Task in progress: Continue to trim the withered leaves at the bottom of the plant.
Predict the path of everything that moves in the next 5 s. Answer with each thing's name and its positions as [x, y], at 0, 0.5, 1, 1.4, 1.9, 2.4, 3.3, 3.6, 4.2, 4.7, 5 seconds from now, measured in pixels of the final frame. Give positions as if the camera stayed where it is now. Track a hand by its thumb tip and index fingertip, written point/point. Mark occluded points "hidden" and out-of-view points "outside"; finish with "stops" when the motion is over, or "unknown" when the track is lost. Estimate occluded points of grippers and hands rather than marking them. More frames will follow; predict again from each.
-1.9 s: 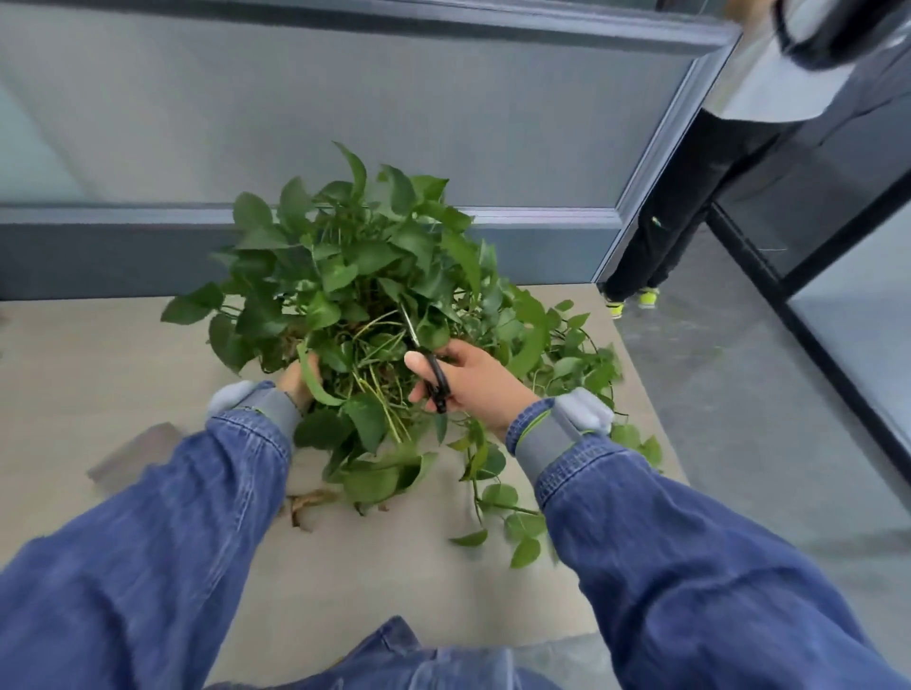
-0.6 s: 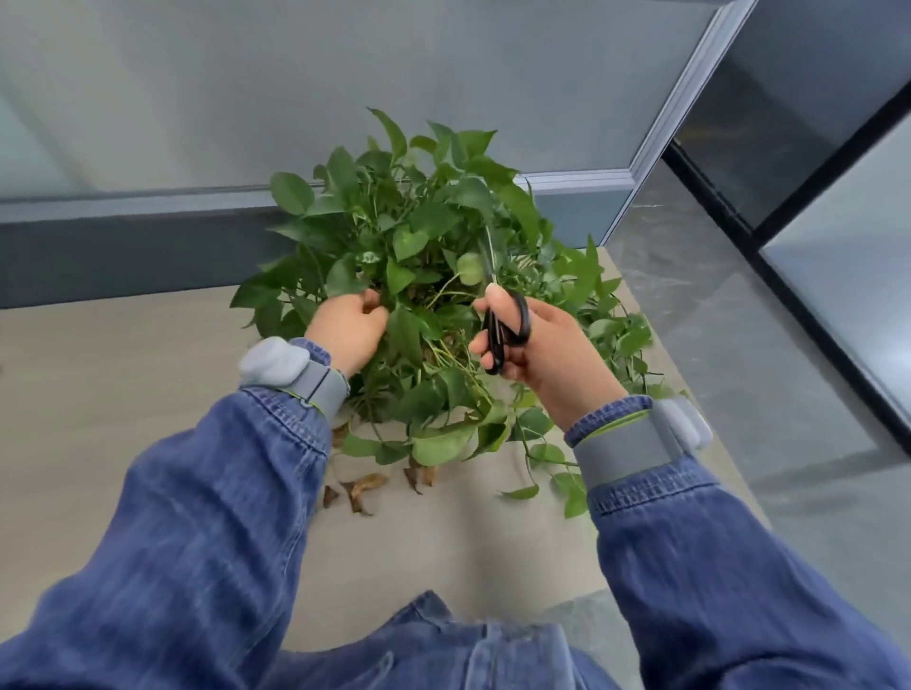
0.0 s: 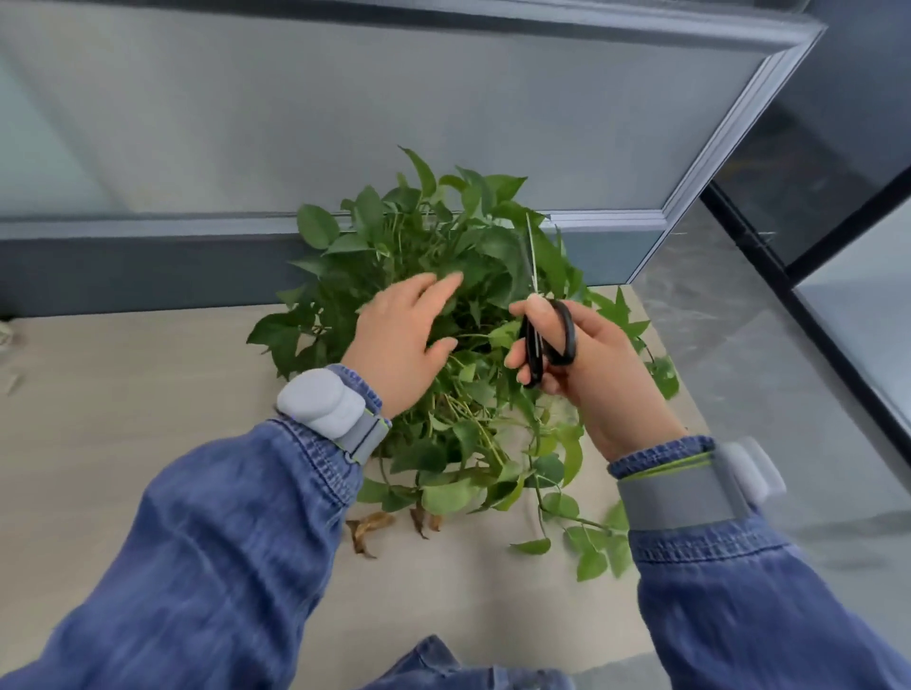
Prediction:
black-handled scissors: [541, 319] [504, 326] [525, 316] [527, 330] [512, 315] [506, 319] [499, 317] [489, 295] [478, 317] [483, 322] [471, 327]
left hand: [451, 337]/[459, 275] [446, 431]/[474, 405] [427, 353]/[428, 301] [392, 333]/[385, 280] [430, 323]/[415, 340] [407, 325]/[409, 332] [415, 312]/[410, 321] [419, 303]/[420, 311] [406, 275]/[406, 289] [387, 271]/[398, 281] [442, 262]/[442, 277]
right hand: [530, 299]/[514, 316] [491, 318]/[473, 322] [511, 312]/[499, 310] [518, 327]/[495, 337] [501, 312]/[479, 322] [495, 312]/[478, 324] [479, 307]/[484, 332] [471, 284]/[471, 312] [469, 305]/[444, 346] [458, 315]/[455, 331] [447, 319]/[447, 335]

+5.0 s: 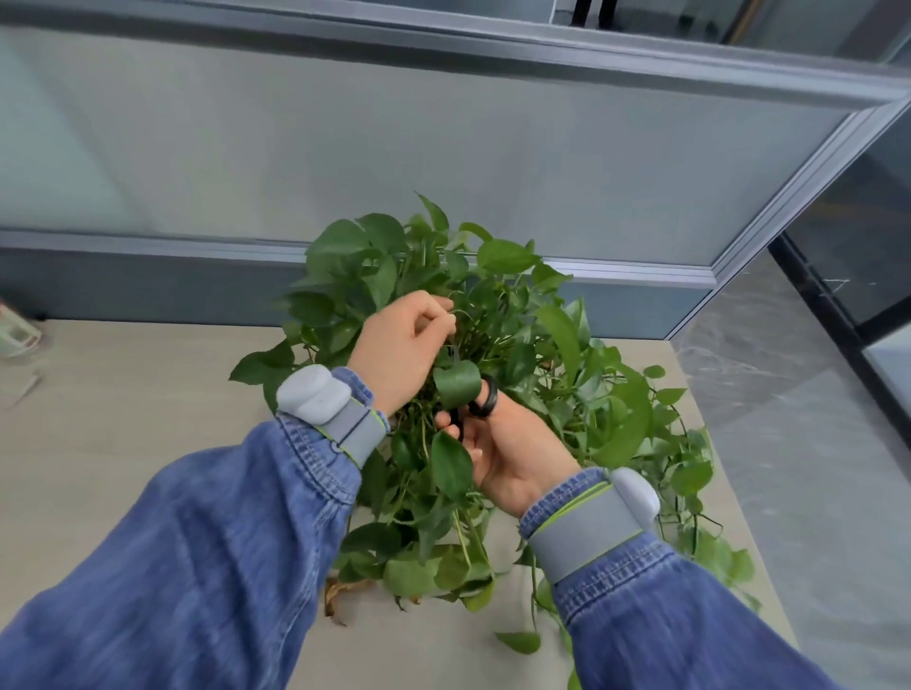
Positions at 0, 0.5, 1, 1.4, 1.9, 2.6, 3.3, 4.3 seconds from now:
black-handled scissors: [468, 397] [474, 404] [467, 400] [467, 394] [484, 404] [495, 424] [487, 451] [468, 440]
left hand: [447, 319]/[446, 335] [446, 337]/[444, 338] [440, 339]/[440, 343] [435, 335]/[435, 341] [342, 313]/[345, 324] [435, 354]/[452, 356] [400, 355]/[409, 362] [397, 360]/[401, 369]
right hand: [442, 385]/[441, 403] [450, 400]/[445, 416] [441, 385]/[434, 400] [444, 399]/[446, 403] [468, 401]/[458, 414] [473, 420]/[459, 437] [472, 438]/[460, 478] [464, 429]/[457, 464]

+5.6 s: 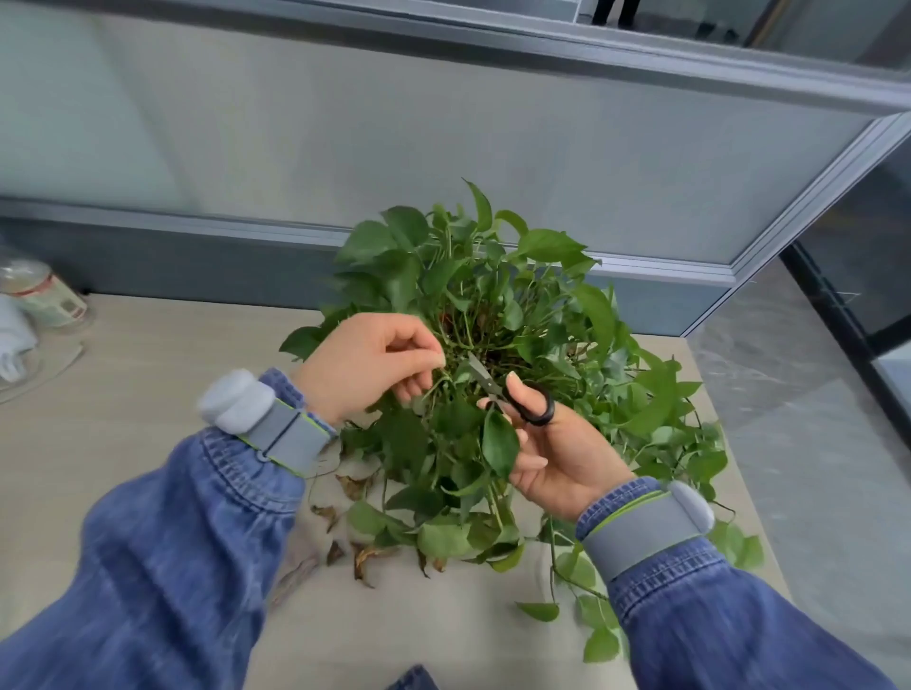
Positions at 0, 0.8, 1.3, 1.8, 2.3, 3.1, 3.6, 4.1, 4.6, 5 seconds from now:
black-handled scissors: [508, 398] [552, 417] [481, 400] [493, 388] [484, 399] [516, 396] [512, 397] [523, 400] [528, 404] [511, 408]
left hand: [438, 357]/[442, 363] [446, 382]/[453, 316] [518, 443]/[501, 373] [390, 391]/[407, 386] [509, 465]/[505, 427] [464, 402]/[463, 396] [443, 384]/[444, 386] [450, 400]/[450, 400] [404, 406]/[414, 416] [439, 403]/[436, 410]
right hand: [502, 380]/[481, 407] [547, 391]/[514, 417] [453, 393]/[470, 411] [471, 388]/[481, 404] [459, 402]/[492, 437] [494, 390]/[498, 414] [495, 389]/[488, 415] [511, 394]/[496, 416] [519, 394]/[503, 418] [498, 396]/[490, 420]

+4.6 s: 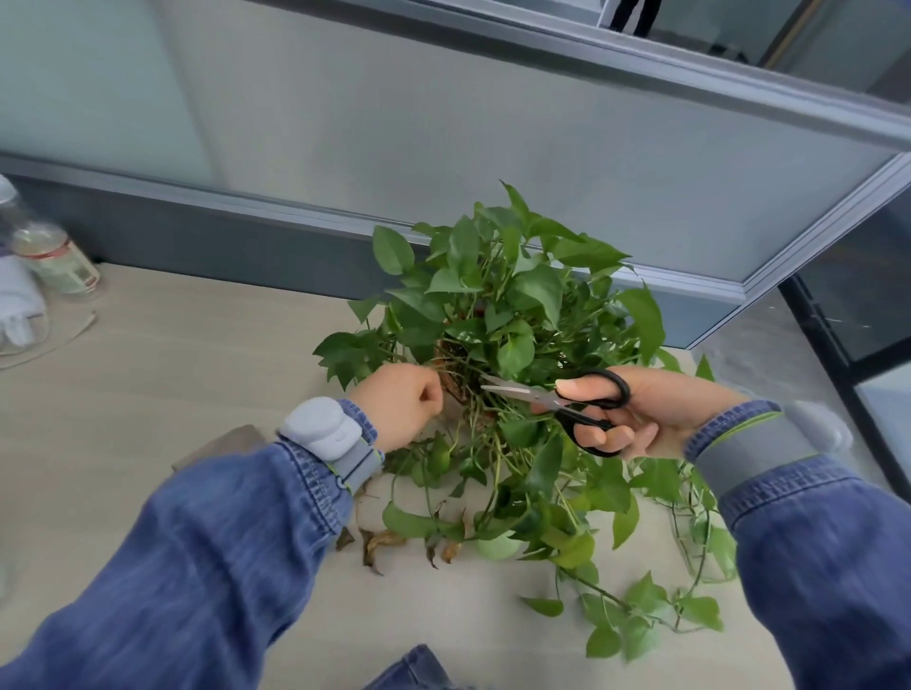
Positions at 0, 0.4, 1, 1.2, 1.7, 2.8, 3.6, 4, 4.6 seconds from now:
black-handled scissors: [561, 403] [544, 405] [514, 407] [501, 403] [505, 406] [518, 394] [490, 403] [496, 404] [493, 396]
left hand: [430, 397]/[438, 407] [463, 396]/[458, 403] [455, 390]/[457, 397] [451, 388]/[456, 391] [449, 384]/[448, 389] [452, 386]/[463, 398] [446, 393]/[453, 393] [358, 359]/[364, 364] [413, 345]/[426, 348]
right hand: [559, 391]/[530, 415] [535, 392]/[518, 416] [496, 406]/[525, 430] [479, 400]/[501, 424] [483, 395]/[500, 419] [505, 380]/[505, 401] [474, 388]/[489, 407] [476, 387]/[496, 412] [468, 373]/[475, 403]

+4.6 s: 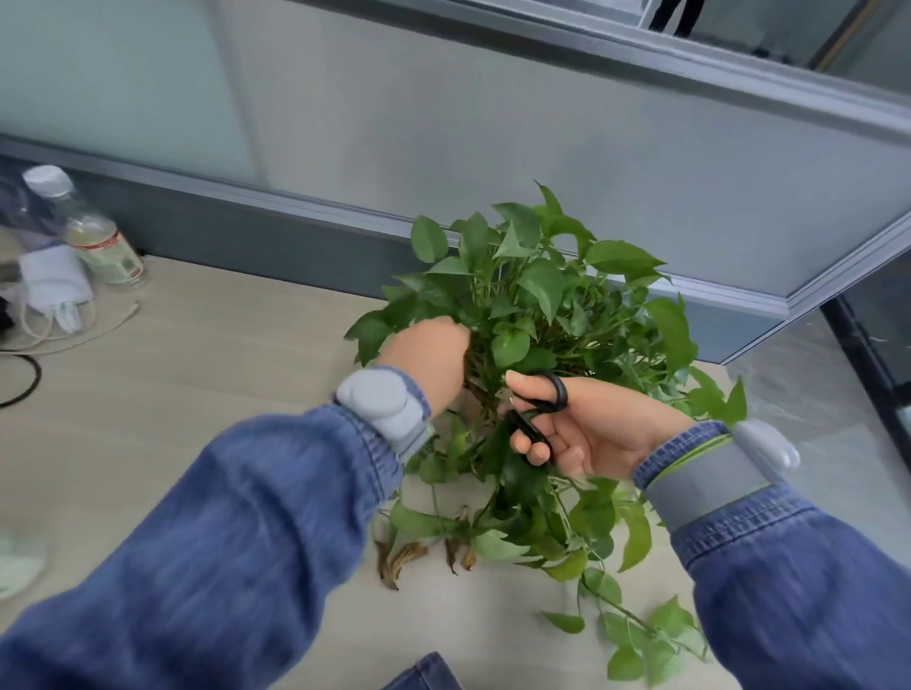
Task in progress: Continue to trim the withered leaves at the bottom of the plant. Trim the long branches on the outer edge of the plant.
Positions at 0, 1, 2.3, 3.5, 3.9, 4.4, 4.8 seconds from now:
black-handled scissors: [525, 405] [521, 369] [528, 398] [508, 370] [527, 376] [503, 379] [503, 380]
left hand: [445, 348]/[456, 352] [435, 341]/[436, 357] [417, 382]/[438, 376] [417, 350]/[422, 348] [424, 365]/[432, 355] [434, 360]/[445, 349] [426, 365]/[433, 355]
right hand: [502, 381]/[506, 412] [506, 347]/[504, 381] [510, 377]/[511, 407] [491, 347]/[491, 374] [510, 354]/[506, 386] [495, 358]/[485, 391] [491, 364]/[486, 387]

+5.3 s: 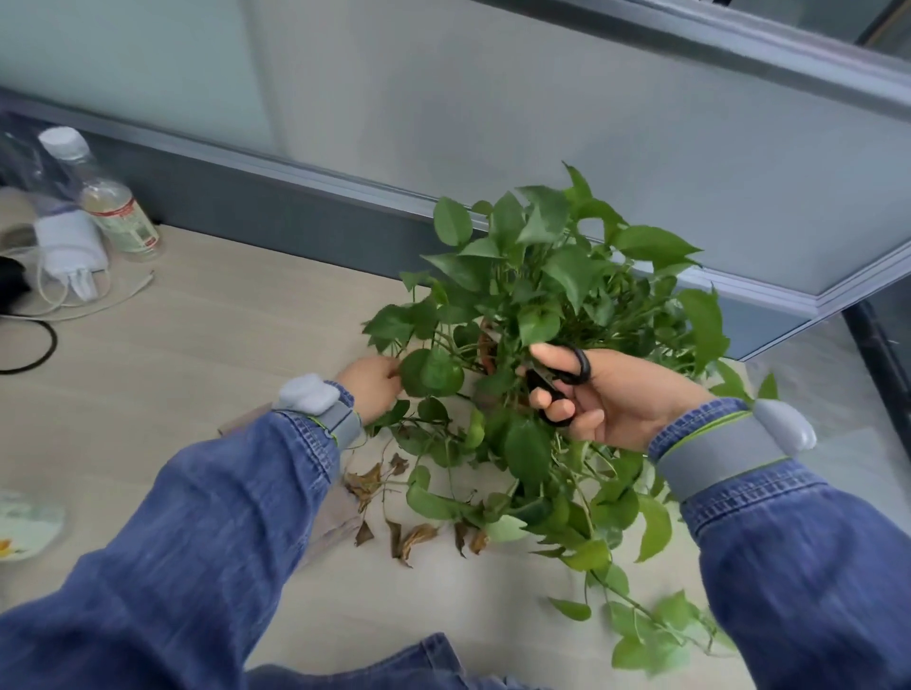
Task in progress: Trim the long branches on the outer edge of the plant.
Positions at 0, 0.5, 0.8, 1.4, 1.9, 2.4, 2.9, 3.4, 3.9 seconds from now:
black-handled scissors: [547, 374] [581, 383] [611, 401] [663, 387] [657, 354] [631, 351] [639, 358] [661, 330] [738, 275]
potted green pothos plant: [544, 370] [544, 370] [558, 376] [555, 382] [562, 378] [554, 369] [535, 356] [527, 353] [547, 344]
left hand: [407, 376]/[406, 378] [476, 403]/[474, 424] [489, 333]/[521, 352] [503, 312]/[541, 328] [506, 334]/[516, 355] [594, 432]/[632, 433] [493, 410]/[501, 368] [449, 382]/[474, 371] [653, 408]/[665, 309]
right hand: [528, 358]/[522, 379] [569, 363]/[554, 385] [584, 368]/[576, 403] [645, 343]/[648, 386] [650, 329]/[624, 354] [613, 322]/[596, 342] [622, 332]/[611, 349] [660, 302]/[627, 319] [744, 250]/[705, 266]

